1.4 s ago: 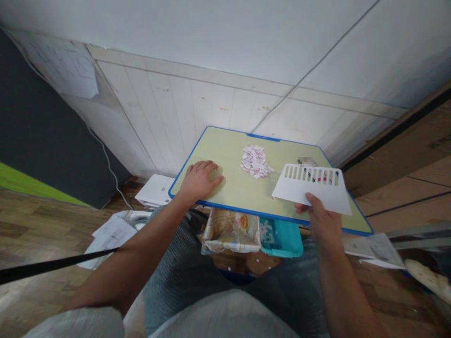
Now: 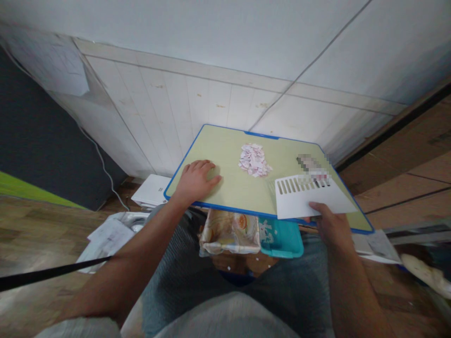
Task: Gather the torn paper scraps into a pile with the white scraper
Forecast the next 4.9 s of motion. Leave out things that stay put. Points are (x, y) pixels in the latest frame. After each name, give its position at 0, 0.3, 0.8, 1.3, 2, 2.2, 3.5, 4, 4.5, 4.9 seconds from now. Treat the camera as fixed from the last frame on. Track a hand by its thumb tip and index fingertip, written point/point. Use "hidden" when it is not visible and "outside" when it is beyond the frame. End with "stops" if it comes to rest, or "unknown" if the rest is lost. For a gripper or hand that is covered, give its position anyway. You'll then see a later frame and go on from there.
white slotted plastic scraper: (311, 195) (314, 171) (306, 170) (303, 181) (295, 184) (293, 185) (286, 187) (287, 188) (289, 189) (291, 190)
right hand: (306, 203)/(311, 206) (302, 176)/(307, 177) (295, 173)/(298, 176) (291, 184)/(296, 188) (285, 189)/(290, 192) (283, 190)/(286, 199) (280, 193)/(282, 207) (280, 195)/(285, 209) (284, 196)/(289, 205) (285, 196)/(290, 210)

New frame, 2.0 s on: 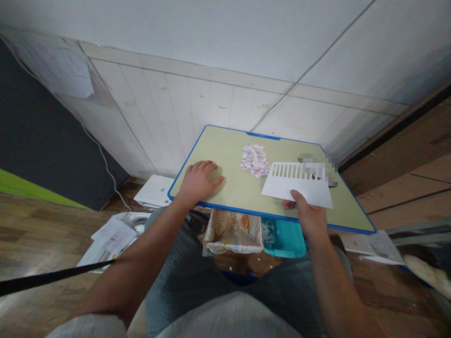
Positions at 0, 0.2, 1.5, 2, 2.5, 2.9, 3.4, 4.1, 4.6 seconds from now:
white slotted plastic scraper: (297, 184) (295, 185) (288, 187) (290, 188) (291, 189) (293, 190) (302, 178) (297, 173) (295, 168)
right hand: (287, 189)/(292, 192) (286, 190)/(288, 199) (283, 193)/(285, 207) (283, 195)/(287, 209) (287, 196)/(291, 205) (288, 196)/(292, 210) (292, 184)/(294, 185) (285, 175)/(284, 188) (284, 173)/(284, 181)

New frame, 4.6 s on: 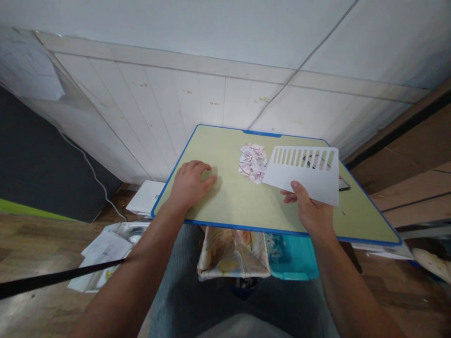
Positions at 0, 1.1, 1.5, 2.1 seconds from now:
white slotted plastic scraper: (303, 173) (324, 198) (321, 190) hidden
right hand: (291, 179)/(290, 187) (316, 205)/(322, 210) (313, 199)/(317, 209) unknown

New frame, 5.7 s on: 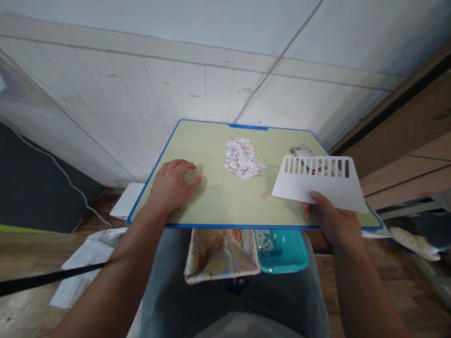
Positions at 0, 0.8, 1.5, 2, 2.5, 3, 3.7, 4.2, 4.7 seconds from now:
white slotted plastic scraper: (319, 182) (314, 183) (312, 184) (309, 185) (287, 188) (282, 188) (280, 194) (297, 181) (294, 148)
left hand: (198, 176)/(196, 169) (205, 186)/(201, 170) stops
right hand: (308, 191)/(309, 202) (302, 192)/(306, 205) (298, 193)/(305, 206) (295, 193)/(300, 210) (273, 198)/(280, 215) (268, 199)/(275, 217) (270, 207)/(276, 224) (284, 189)/(287, 199) (288, 155)/(291, 158)

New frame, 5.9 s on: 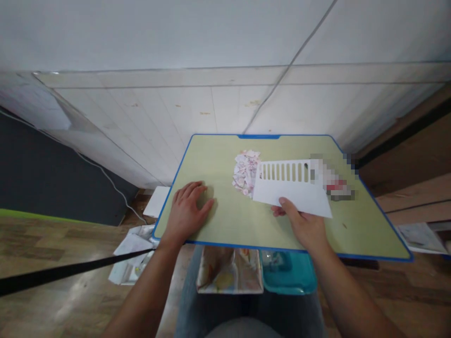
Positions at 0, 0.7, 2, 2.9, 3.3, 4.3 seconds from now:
white slotted plastic scraper: (291, 186) (290, 199) (290, 218) (286, 217) (294, 212) (275, 176)
left hand: (211, 199)/(209, 190) (212, 196)/(210, 187) (223, 179)/(222, 169) (218, 173)/(219, 168) (217, 175)/(218, 170) (215, 174)/(217, 173)
right hand: (278, 196)/(277, 209) (281, 208)/(281, 214) (277, 229)/(282, 247) (275, 232)/(284, 244) (284, 224)/(288, 241) (260, 189)/(263, 197)

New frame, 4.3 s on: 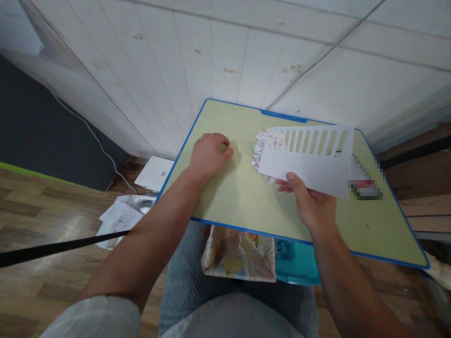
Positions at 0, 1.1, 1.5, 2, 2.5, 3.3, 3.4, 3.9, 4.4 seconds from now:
white slotted plastic scraper: (307, 160) (298, 163) (304, 186) (302, 189) (302, 192) (346, 187) (342, 184) (326, 174) (316, 166)
right hand: (286, 171)/(283, 182) (282, 178)/(283, 198) (290, 200)/(290, 220) (289, 205)/(290, 221) (291, 206)/(293, 221) (325, 198)/(339, 192) (322, 195)/(335, 192) (300, 181)/(300, 193) (293, 177)/(293, 187)

